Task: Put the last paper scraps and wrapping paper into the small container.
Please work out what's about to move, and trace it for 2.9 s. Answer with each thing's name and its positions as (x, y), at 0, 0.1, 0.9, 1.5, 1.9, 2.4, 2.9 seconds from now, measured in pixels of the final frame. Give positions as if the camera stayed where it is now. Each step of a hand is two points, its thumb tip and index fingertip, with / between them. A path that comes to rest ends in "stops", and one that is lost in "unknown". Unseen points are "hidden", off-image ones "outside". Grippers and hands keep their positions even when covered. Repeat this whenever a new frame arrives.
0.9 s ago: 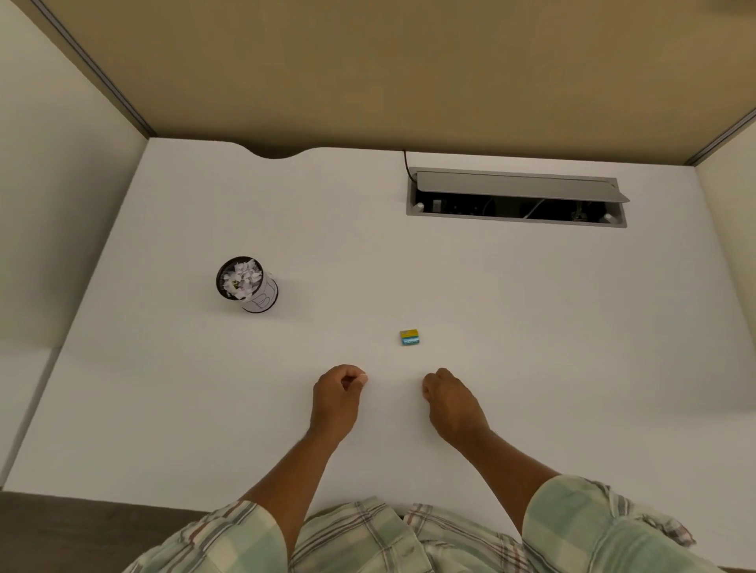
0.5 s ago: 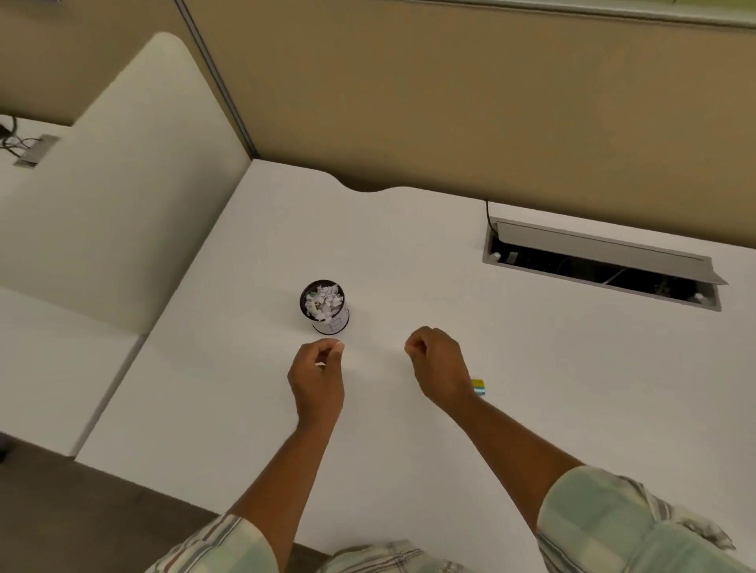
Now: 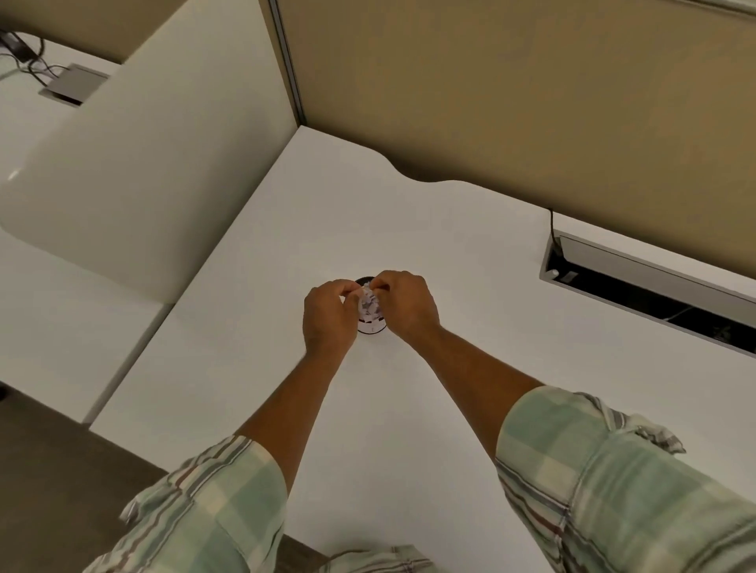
small yellow and blue wrapper: (520, 414) (520, 414) (520, 414) (512, 414) (440, 339) (372, 309) (375, 307)
left hand: (358, 290)/(358, 290) (357, 293)/(357, 291) (368, 336)/(372, 336) (378, 416)/(356, 360) (371, 420)/(354, 355) stops
right hand: (382, 293)/(372, 295) (381, 297)/(375, 299) (535, 389)/(538, 383) (522, 420)/(520, 420) (447, 341)/(450, 350) (388, 312)/(383, 308) (389, 299)/(378, 297)

